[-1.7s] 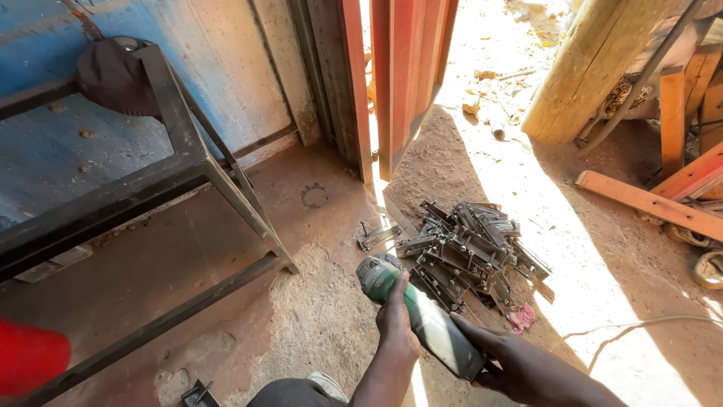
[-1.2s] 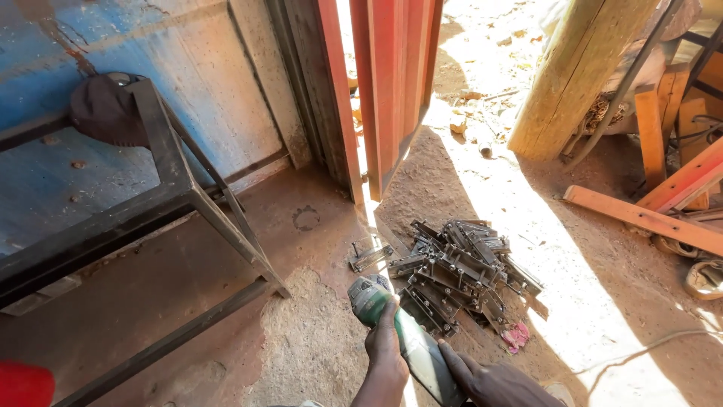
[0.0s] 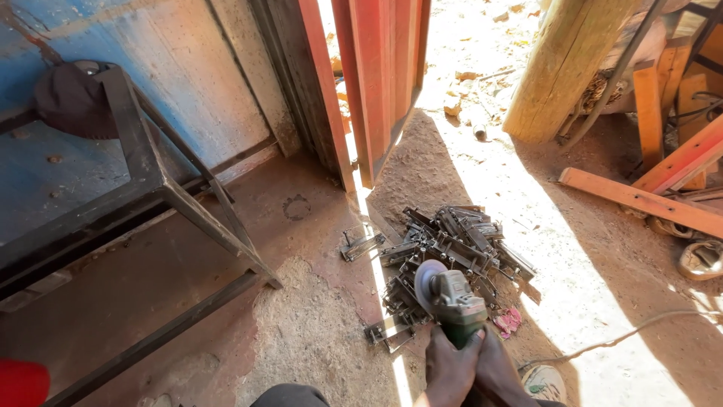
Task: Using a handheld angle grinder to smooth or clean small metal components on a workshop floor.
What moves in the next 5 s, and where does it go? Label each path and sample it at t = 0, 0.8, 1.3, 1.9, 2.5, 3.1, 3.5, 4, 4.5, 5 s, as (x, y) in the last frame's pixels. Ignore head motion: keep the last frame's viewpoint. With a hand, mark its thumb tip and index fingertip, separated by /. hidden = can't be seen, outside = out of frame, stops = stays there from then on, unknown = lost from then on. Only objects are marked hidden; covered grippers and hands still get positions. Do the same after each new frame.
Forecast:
green angle grinder: (458, 317) (568, 258) (559, 260) (556, 260) (553, 262) (528, 259) (528, 276) (492, 278) (511, 279) (483, 291)
metal bracket with bolts: (390, 331) (390, 331) (391, 336) (392, 342) (443, 309) (424, 292) (411, 290) (425, 295) (437, 318) (402, 294)
left hand: (481, 335)/(456, 329) (407, 354)/(399, 336) unknown
right hand: (441, 345)/(461, 315) (538, 277)/(560, 268) (532, 287)/(552, 280) (528, 283)/(543, 273) (528, 278)/(542, 257) (505, 280)/(518, 254) (507, 278)/(513, 262) (473, 297)/(479, 276) (481, 290)/(485, 268) (472, 325)/(473, 298)

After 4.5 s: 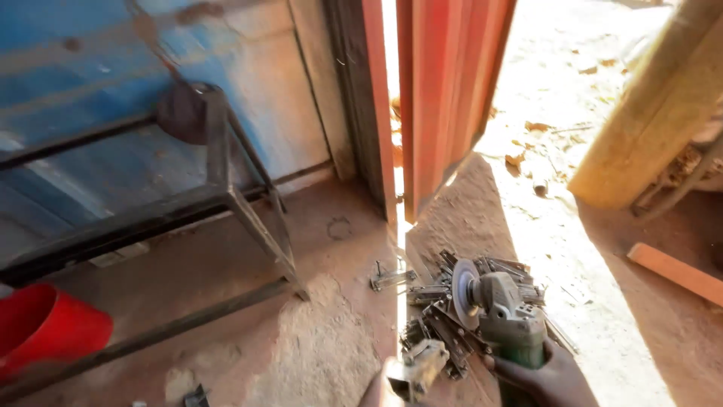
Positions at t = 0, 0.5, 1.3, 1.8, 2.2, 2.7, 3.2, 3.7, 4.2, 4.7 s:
green angle grinder: (514, 339) (483, 345) (449, 351) (451, 349) (450, 348) (444, 346) (442, 346) (440, 348) (441, 342) (458, 337)
metal bracket with bolts: (418, 366) (392, 325) (379, 332) (382, 333) (380, 334) (377, 335) (373, 333) (372, 333) (371, 332) (371, 320)
left hand: (416, 369)/(424, 325) (378, 338)/(389, 324) (350, 358)/(364, 315) (359, 361)/(362, 356) (354, 361)/(363, 347) (351, 358)/(353, 358) (348, 357)/(346, 361) (345, 357)/(351, 353) (345, 357)/(353, 349) (344, 350)/(350, 317)
right hand: (479, 344)/(490, 321) (464, 379)/(474, 349) (431, 381)/(444, 352) (435, 381)/(448, 352) (430, 377)/(447, 345) (426, 376)/(439, 345) (424, 379)/(439, 341) (422, 378)/(438, 348) (424, 371)/(439, 339) (437, 365)/(455, 331)

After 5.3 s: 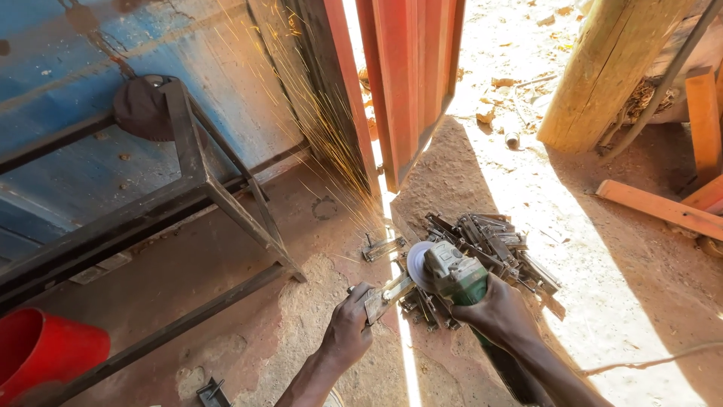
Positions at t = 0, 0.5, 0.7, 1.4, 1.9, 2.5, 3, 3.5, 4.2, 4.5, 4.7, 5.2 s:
green angle grinder: (468, 286) (467, 286) (467, 286) (468, 285) (468, 287) (476, 279) (468, 285) (458, 297) (472, 297) (471, 295) (461, 301) (449, 309)
left hand: (364, 323)/(374, 295) (364, 325)/(376, 301) (361, 326)/(374, 310) (363, 324)/(375, 303) (365, 327)/(373, 311) (369, 320)/(376, 303) (371, 323)/(385, 306) (372, 328)/(384, 311) (375, 304)/(384, 300) (370, 286)/(393, 288) (365, 283)/(392, 294) (371, 290)/(384, 297)
right hand: (449, 315)/(464, 284) (449, 316)/(466, 284) (452, 317)/(465, 289) (450, 309)/(464, 286) (451, 317)/(467, 275) (458, 309)/(473, 281) (454, 313)/(467, 282) (444, 327)/(454, 286) (455, 327)/(466, 295) (452, 325)/(462, 298) (444, 332)/(455, 303) (436, 337)/(444, 313)

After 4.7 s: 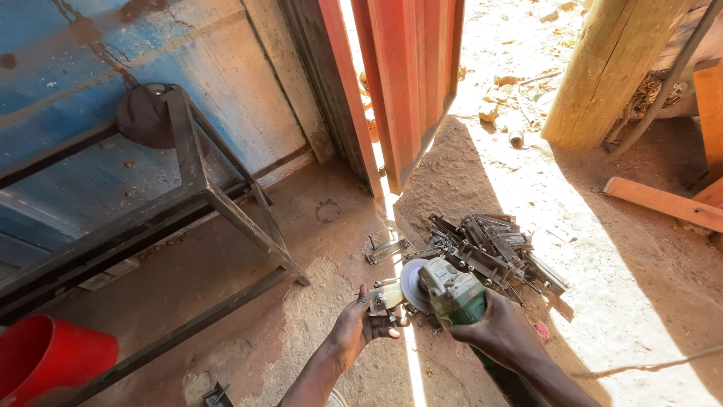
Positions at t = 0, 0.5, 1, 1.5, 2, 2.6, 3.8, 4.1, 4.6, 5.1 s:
green angle grinder: (464, 303) (451, 311) (451, 311) (450, 307) (449, 307) (456, 299) (466, 292) (462, 296) (469, 296) (481, 292)
left hand: (366, 286)/(395, 297) (372, 293)/(386, 299) (374, 295)/(388, 304) (374, 295)/(388, 305) (373, 295)/(385, 304) (361, 291)/(386, 301) (348, 287)/(380, 295) (350, 287)/(382, 299) (354, 289)/(383, 300) (338, 287)/(376, 298)
right hand: (447, 335)/(458, 305) (438, 340)/(446, 315) (435, 343)/(444, 314) (435, 340)/(445, 313) (435, 341)/(445, 311) (440, 330)/(454, 299) (449, 323)/(465, 291) (447, 331)/(461, 298) (450, 328)/(468, 293) (464, 319)/(475, 302)

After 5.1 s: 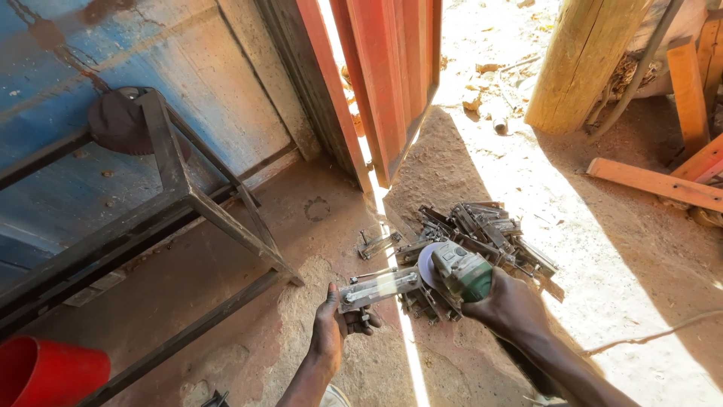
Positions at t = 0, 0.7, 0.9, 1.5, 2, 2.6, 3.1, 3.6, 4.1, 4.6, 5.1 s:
green angle grinder: (473, 280) (456, 285) (469, 279) (483, 275) (478, 277) (471, 280) (470, 279) (467, 278) (466, 278) (470, 278) (464, 283)
left hand: (331, 285)/(370, 293) (339, 284)/(374, 292) (343, 286)/(368, 293) (368, 317)/(365, 301) (380, 316)/(375, 307) (383, 314)/(376, 303) (384, 315)/(379, 306) (386, 318)/(377, 295) (387, 325)/(379, 300) (383, 318)/(372, 296) (384, 315)/(373, 298)
right hand: (459, 308)/(469, 290) (441, 316)/(455, 286) (456, 308)/(472, 280) (465, 307)/(479, 285) (460, 308)/(474, 284) (452, 312)/(465, 286) (454, 311)/(468, 277) (456, 311)/(471, 272) (455, 308)/(470, 277) (455, 310)/(466, 288) (451, 315)/(462, 294)

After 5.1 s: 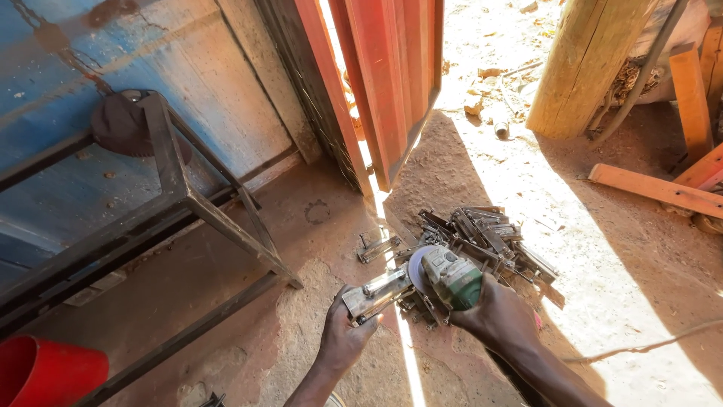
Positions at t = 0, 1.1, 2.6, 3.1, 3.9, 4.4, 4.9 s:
green angle grinder: (462, 287) (472, 279) (469, 285) (485, 280) (499, 267) (490, 273) (475, 287)
metal bracket with bolts: (377, 293) (373, 284) (370, 282) (353, 277) (368, 332) (407, 359) (406, 356)
left hand: (381, 319)/(370, 302) (376, 310)/(359, 287) (375, 307)/(360, 285) (352, 291)/(344, 269) (346, 288)/(351, 282) (423, 355)/(408, 345) (411, 359)/(412, 352)
right hand: (448, 319)/(460, 298) (456, 311)/(469, 291) (453, 316)/(465, 296) (466, 311)/(476, 287) (479, 296)/(494, 276) (471, 303)/(482, 279) (465, 320)/(474, 295)

